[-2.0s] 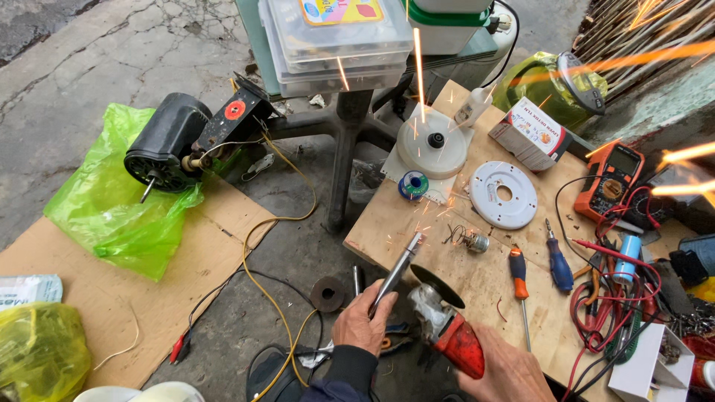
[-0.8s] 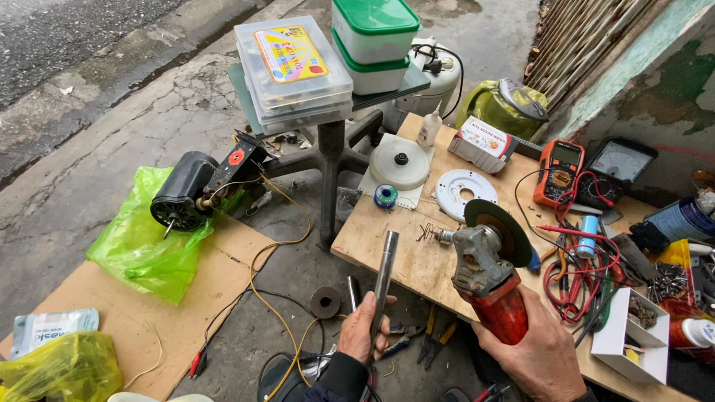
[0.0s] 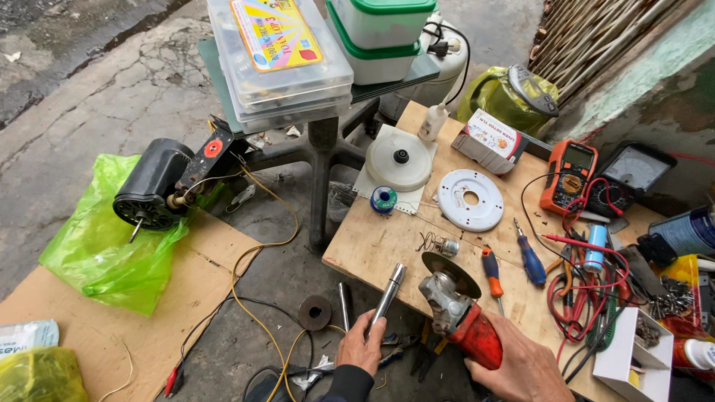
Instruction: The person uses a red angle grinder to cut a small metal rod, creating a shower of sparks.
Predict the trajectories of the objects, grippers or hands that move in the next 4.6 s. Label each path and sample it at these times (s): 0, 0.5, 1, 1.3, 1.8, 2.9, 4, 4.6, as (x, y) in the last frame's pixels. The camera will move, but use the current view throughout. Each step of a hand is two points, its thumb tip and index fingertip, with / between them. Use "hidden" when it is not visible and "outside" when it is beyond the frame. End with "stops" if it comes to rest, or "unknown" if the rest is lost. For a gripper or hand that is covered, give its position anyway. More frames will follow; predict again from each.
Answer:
red angle grinder: (460, 315) (445, 323) (441, 331) (440, 331) stops
right hand: (472, 366)/(477, 310) (456, 370)/(460, 318) (450, 373)/(450, 322) (448, 375)/(452, 327) stops

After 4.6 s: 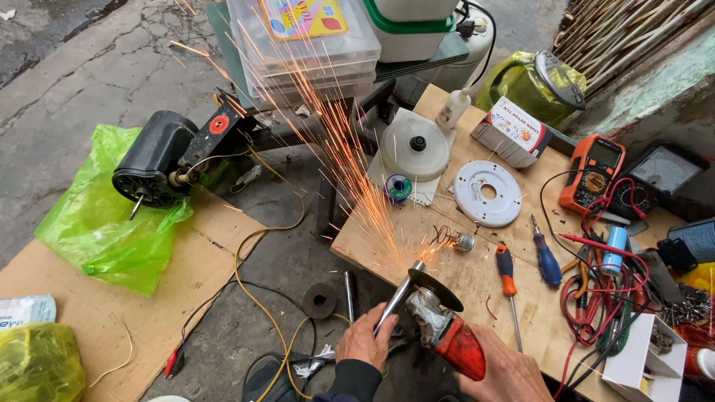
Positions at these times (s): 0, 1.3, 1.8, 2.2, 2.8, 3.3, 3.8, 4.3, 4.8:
red angle grinder: (446, 328) (463, 325) (459, 328) (454, 328) stops
right hand: (455, 374)/(461, 328) (472, 374)/(478, 319) (468, 376)/(476, 327) (466, 377)/(470, 327) stops

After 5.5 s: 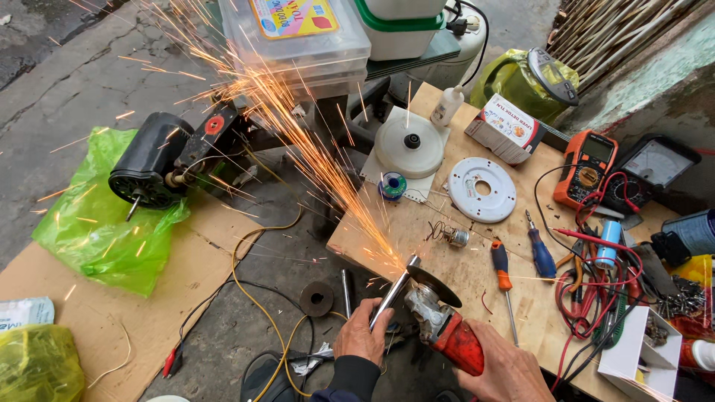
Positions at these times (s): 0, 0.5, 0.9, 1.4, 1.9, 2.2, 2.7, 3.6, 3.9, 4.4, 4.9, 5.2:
red angle grinder: (444, 324) (442, 323) (443, 323) (461, 315) (458, 321) (454, 322) (470, 305) (461, 344) (444, 347) stops
shiny metal tube: (393, 291) (392, 291) (394, 291) (393, 304) (392, 304) (389, 303) (377, 292) (349, 298) (347, 300) stops
left hand: (389, 313)/(381, 303) (387, 312)/(381, 304) (389, 313)/(383, 304) (386, 316)/(390, 309) (381, 309)/(392, 311) (389, 314)/(392, 309) (380, 307)/(376, 297) (352, 309)/(354, 286) (351, 308)/(353, 289) stops
right hand: (456, 371)/(461, 324) (457, 368)/(459, 325) (457, 370)/(458, 320) (470, 366)/(479, 309) (468, 371)/(474, 321) (462, 373)/(472, 324) (482, 350)/(462, 331) (483, 358)/(441, 362) (466, 358)/(428, 374) (460, 358)/(425, 377) stops

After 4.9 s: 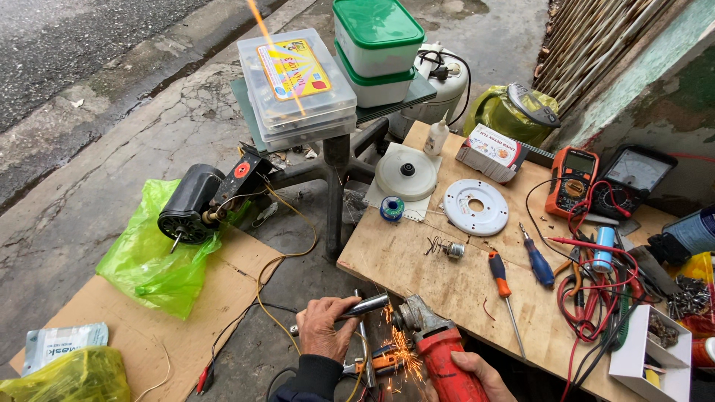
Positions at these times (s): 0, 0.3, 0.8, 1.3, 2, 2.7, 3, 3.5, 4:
red angle grinder: (437, 343) (437, 342) (447, 334) (504, 311) (441, 313) (442, 308) (447, 303) (445, 297) (431, 321)
shiny metal tube: (353, 309) (352, 309) (356, 304) (369, 304) (392, 309) stops
left hand: (357, 317)/(358, 300) (359, 316)/(358, 300) (363, 313)/(356, 301) (374, 310)/(374, 307) (394, 317)/(394, 315) (397, 322)/(393, 314) (395, 321)/(389, 310) (391, 318)/(386, 307) (390, 317)/(389, 310)
right hand: (456, 353)/(429, 375) (454, 353)/(426, 374) (457, 347)/(437, 361) (517, 354)/(477, 342) (426, 347)/(434, 337) (427, 342)/(435, 334) (434, 338)/(440, 332) (441, 333)/(450, 315) (428, 368)/(445, 326)

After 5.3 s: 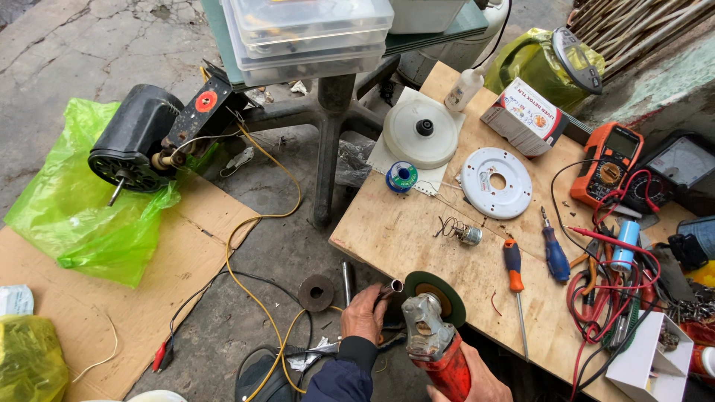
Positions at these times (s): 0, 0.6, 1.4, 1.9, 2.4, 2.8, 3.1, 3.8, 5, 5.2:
red angle grinder: (435, 339) (431, 341) (436, 341) (437, 340) (459, 336) (451, 335) (441, 338) (421, 340) stops
shiny metal tube: (387, 293) (386, 292) (392, 294) (393, 293) (369, 292) (375, 292) (374, 283) (382, 283) stops
right hand: (430, 390)/(451, 330) (428, 391)/(447, 330) (434, 390)/(434, 333) (433, 392)/(450, 329) (444, 387)/(469, 339) (440, 390)/(466, 334) (433, 393)/(458, 334) (420, 373)/(418, 344) (429, 377)/(428, 365) (418, 374)/(415, 337)

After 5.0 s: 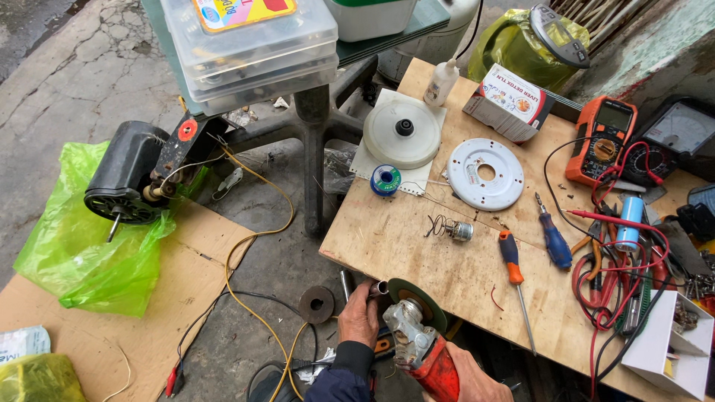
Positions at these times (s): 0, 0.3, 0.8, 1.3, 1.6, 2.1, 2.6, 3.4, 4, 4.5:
red angle grinder: (421, 343) (422, 344) (423, 343) (423, 344) (420, 344) (421, 343) (422, 342) (428, 341) (449, 331) (449, 334)
shiny metal tube: (377, 290) (377, 292) (378, 292) (378, 294) (377, 291) (377, 293) (378, 291) (381, 293) (383, 318) (388, 323)
left hand: (373, 301)/(375, 281) (373, 302)/(375, 286) (372, 304)/(376, 288) (370, 304)/(375, 283) (370, 305)/(375, 283) (370, 305)/(376, 286) (370, 304)/(376, 288) (371, 307)/(376, 286) (395, 315)/(392, 302) (390, 309)/(400, 308)
right hand: (439, 381)/(437, 368) (424, 380)/(420, 341) (435, 381)/(432, 354) (446, 388)/(450, 377) (423, 384)/(419, 347) (422, 381)/(416, 339) (429, 380)/(420, 349) (427, 370)/(426, 342) (439, 384)/(469, 329) (440, 389)/(469, 331)

